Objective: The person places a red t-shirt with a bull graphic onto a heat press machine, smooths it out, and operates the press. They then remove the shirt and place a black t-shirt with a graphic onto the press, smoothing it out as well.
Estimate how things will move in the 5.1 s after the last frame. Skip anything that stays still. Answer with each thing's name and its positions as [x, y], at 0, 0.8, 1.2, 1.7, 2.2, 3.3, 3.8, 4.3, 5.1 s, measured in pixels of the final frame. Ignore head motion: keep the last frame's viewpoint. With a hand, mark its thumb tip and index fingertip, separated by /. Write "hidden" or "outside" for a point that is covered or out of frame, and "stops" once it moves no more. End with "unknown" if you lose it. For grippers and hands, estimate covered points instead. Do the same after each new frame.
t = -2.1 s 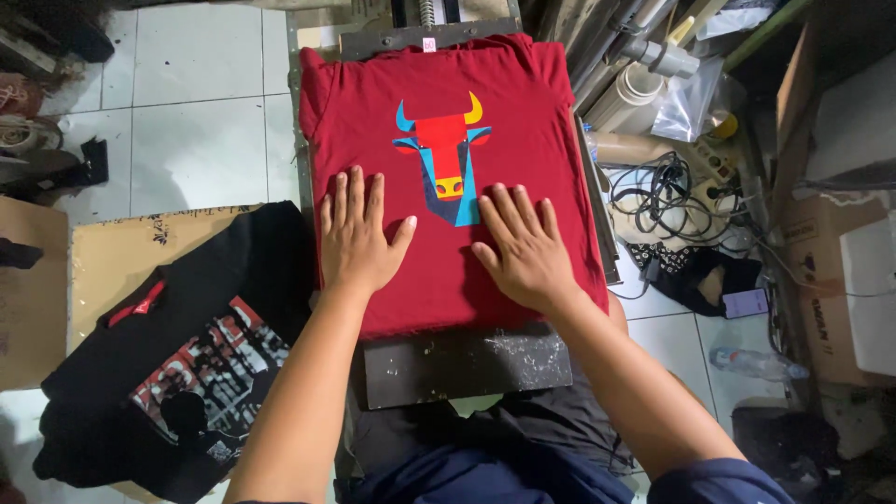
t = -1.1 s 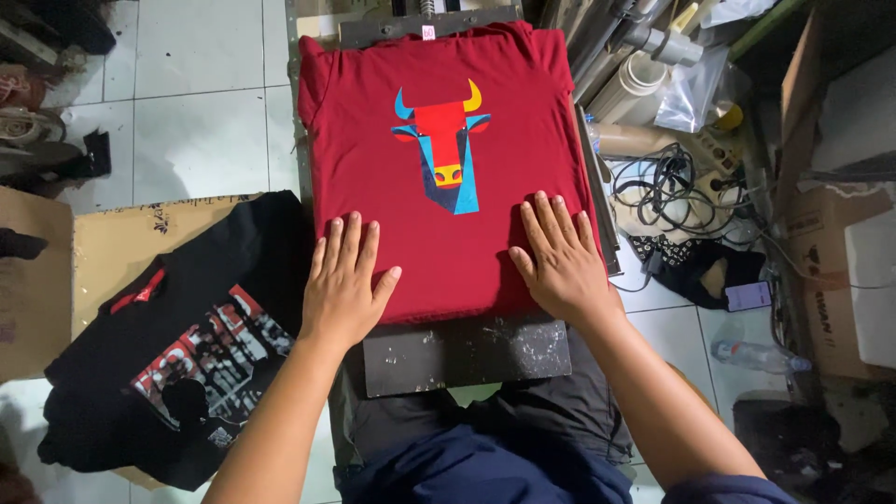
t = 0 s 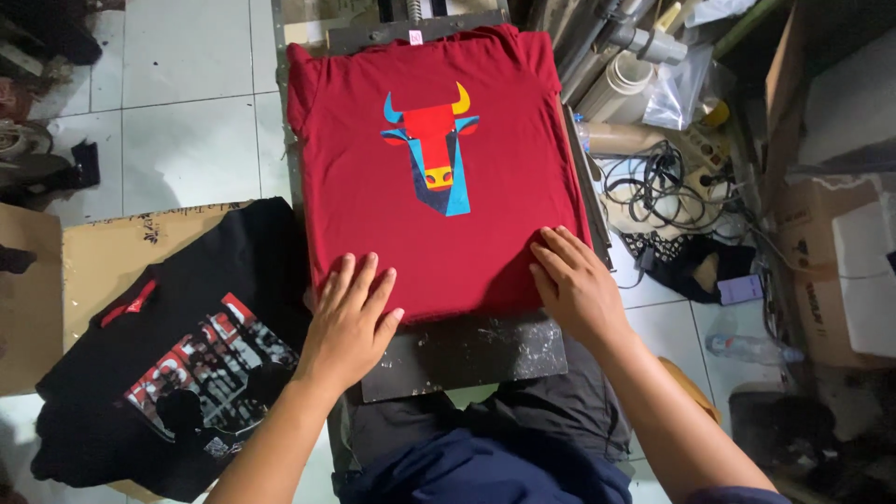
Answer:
left hand: [402, 311]/[394, 272] [335, 310]/[317, 301] [327, 313]/[315, 303] [324, 321]/[316, 303] [437, 282]/[429, 239] [376, 329]/[362, 328] [392, 345]/[370, 332] [390, 266]/[354, 220] [348, 334]/[328, 287]
right hand: [530, 266]/[530, 246] [591, 274]/[600, 264] [597, 281]/[604, 267] [596, 289]/[606, 274] [481, 265]/[484, 220] [556, 298]/[557, 297] [545, 317]/[557, 320] [531, 231]/[549, 191] [562, 309]/[574, 253]

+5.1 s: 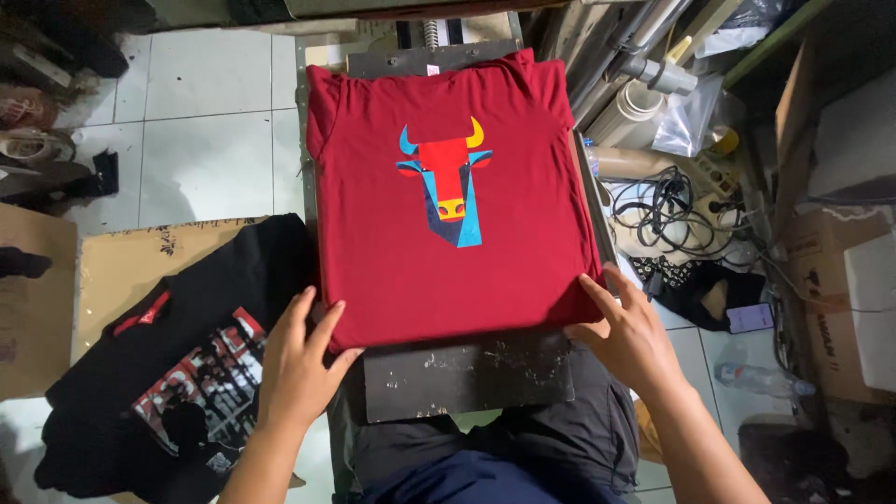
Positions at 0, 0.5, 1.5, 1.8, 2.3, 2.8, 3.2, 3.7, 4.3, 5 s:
red t-shirt with bull graphic: [451, 204] [445, 193] [448, 128] [445, 125] [442, 115] stops
sliding lower heat press platen with salmon pad: [452, 213] [449, 211] [448, 135] [439, 130] stops
left hand: [356, 350]/[339, 303] [357, 350]/[335, 308] [364, 268]/[337, 224] [385, 256]/[352, 207] [385, 223]/[355, 193] [413, 240]/[397, 199] [411, 240]/[394, 197] [408, 193]/[394, 150] outside unknown
right hand: [571, 332]/[585, 276] [581, 319]/[588, 281] [565, 240]/[578, 202] [540, 231]/[566, 182] [526, 208]/[547, 177] [507, 222]/[518, 183] [506, 222]/[518, 179] [503, 197]/[507, 153] outside unknown

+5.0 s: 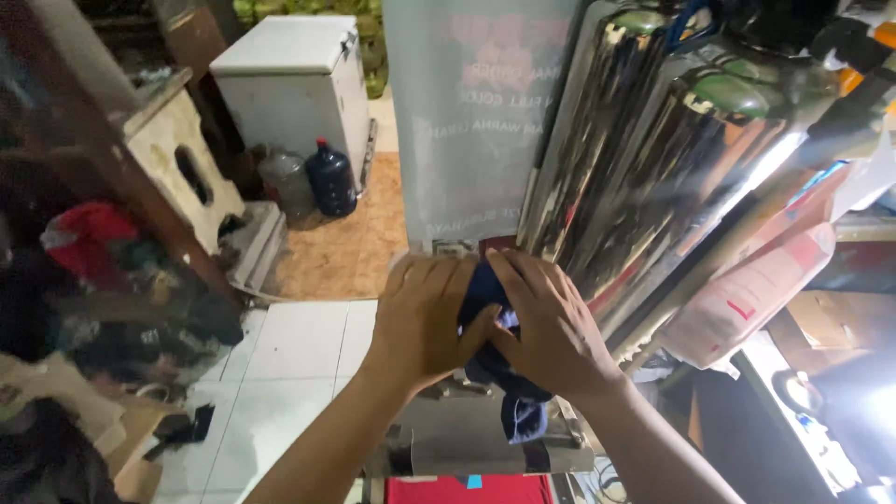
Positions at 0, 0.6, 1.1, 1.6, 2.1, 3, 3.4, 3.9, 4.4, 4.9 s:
heat press handle wrapped in navy cloth: [484, 301] [490, 318] [489, 315] [489, 376] [491, 466] outside stops
left hand: [498, 308]/[478, 255] [493, 319]/[474, 272] [491, 325]/[473, 278] [494, 398]/[474, 352] outside/[480, 474] outside stops
right hand: [486, 318]/[491, 253] [489, 318]/[482, 268] [483, 325]/[482, 280] [489, 397]/[484, 351] outside/[486, 485] outside stops

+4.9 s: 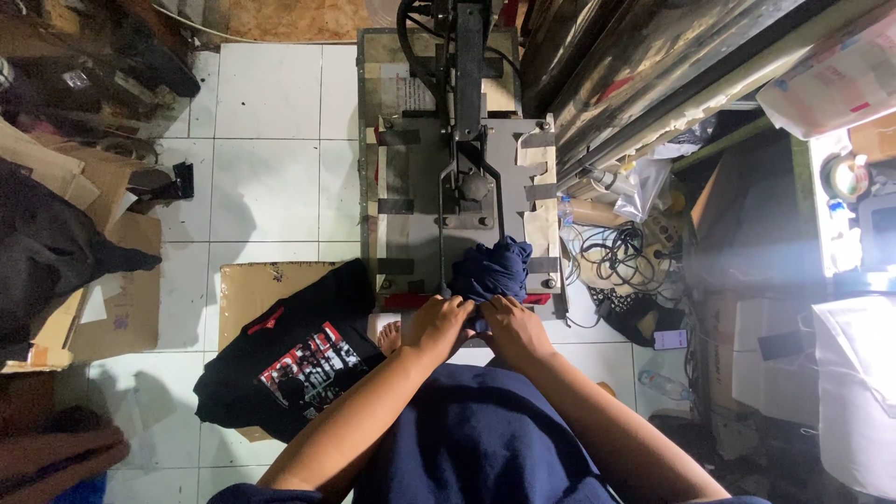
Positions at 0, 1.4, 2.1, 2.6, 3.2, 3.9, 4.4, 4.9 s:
heat press handle wrapped in navy cloth: [483, 286] [484, 286] [486, 286] [484, 287] [498, 276] [550, 72] [563, 15] [564, 19]
left hand: [470, 332]/[470, 310] [472, 334]/[468, 314] [477, 335]/[467, 318] [474, 337]/[466, 319] [498, 332]/[489, 298] [548, 25]/outside outside [415, 196]/[395, 155]
right hand: [487, 337]/[487, 317] [487, 340]/[489, 313] [487, 341]/[486, 310] [486, 339]/[484, 309] [499, 330]/[504, 286] [597, 43]/outside outside [621, 194]/[653, 152]

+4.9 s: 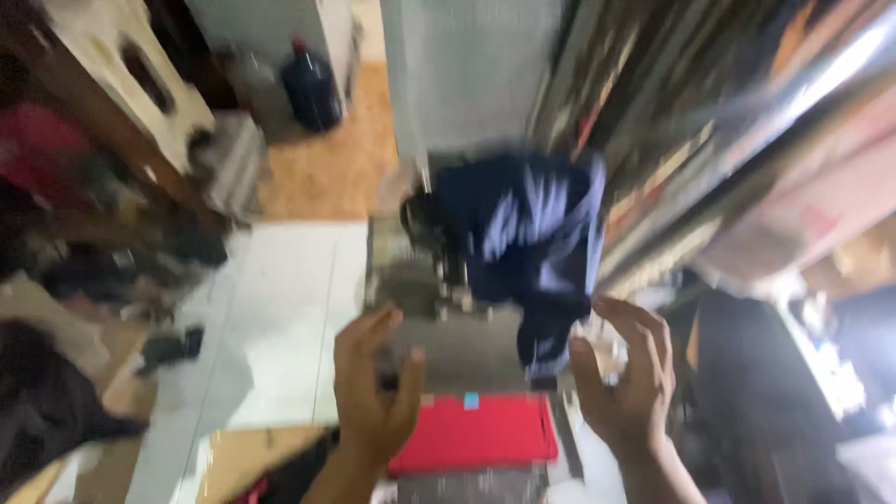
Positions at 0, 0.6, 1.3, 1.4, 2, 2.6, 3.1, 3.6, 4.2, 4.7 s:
red t-shirt with bull graphic: [473, 431] [473, 431] [473, 431] [473, 431] [467, 423] [471, 445] [465, 448] [469, 457] [470, 462] [471, 501]
left hand: [412, 350]/[396, 317] [441, 435]/[438, 422] [416, 454]/[405, 427] [409, 448]/[399, 429] [390, 414]/[385, 414] [392, 438]/[390, 438] [398, 434]/[384, 434] [391, 464]/[385, 456] [400, 434]/[399, 437] [375, 461]/[371, 453]
right hand: [581, 341]/[599, 307] [518, 423]/[530, 411] [518, 438]/[525, 411] [521, 434]/[530, 411] [546, 402]/[547, 401] [547, 429]/[552, 429] [529, 426]/[542, 423] [540, 444]/[546, 440] [539, 429]/[541, 432] [564, 432]/[570, 427]

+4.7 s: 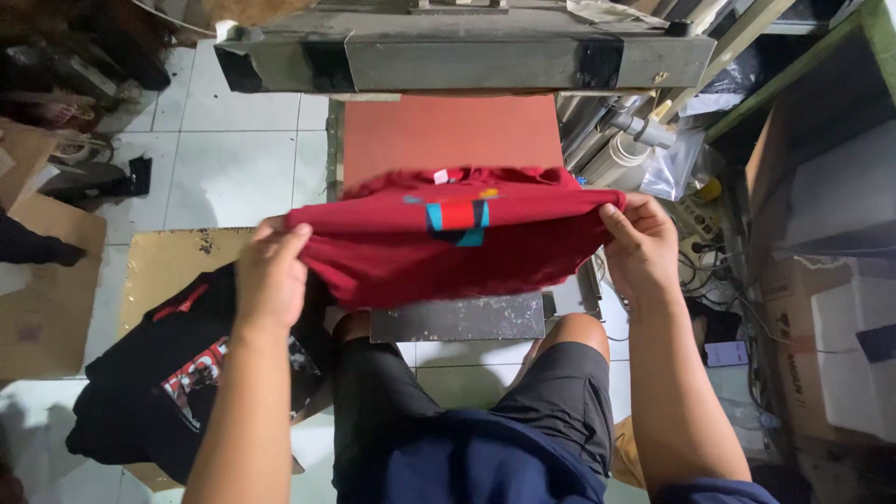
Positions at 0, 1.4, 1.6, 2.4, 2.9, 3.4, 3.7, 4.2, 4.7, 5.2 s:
red t-shirt with bull graphic: [455, 235] [86, 244] [162, 266] [154, 274] stops
black t-shirt with red and white graphic: [196, 371] [196, 371] [196, 371] [208, 374] [173, 385] [194, 423] [326, 296] [455, 287] [448, 233] [453, 232]
left hand: [317, 226]/[313, 221] [12, 347]/[13, 343] [108, 356]/[109, 346] [133, 344]/[118, 345] [86, 385]/[69, 387] [52, 466]/[66, 452] [185, 242]/[173, 246] [335, 227]/[340, 220] [387, 261]/[361, 260] [381, 264]/[364, 260]
right hand: [600, 203]/[609, 198] [233, 196]/[223, 190] [274, 238]/[272, 236] [259, 273]/[260, 264] [246, 269]/[236, 261] [376, 304]/[374, 301] [535, 176]/[541, 164] [572, 231]/[571, 223] [510, 257]/[524, 260] [514, 234]/[512, 237]

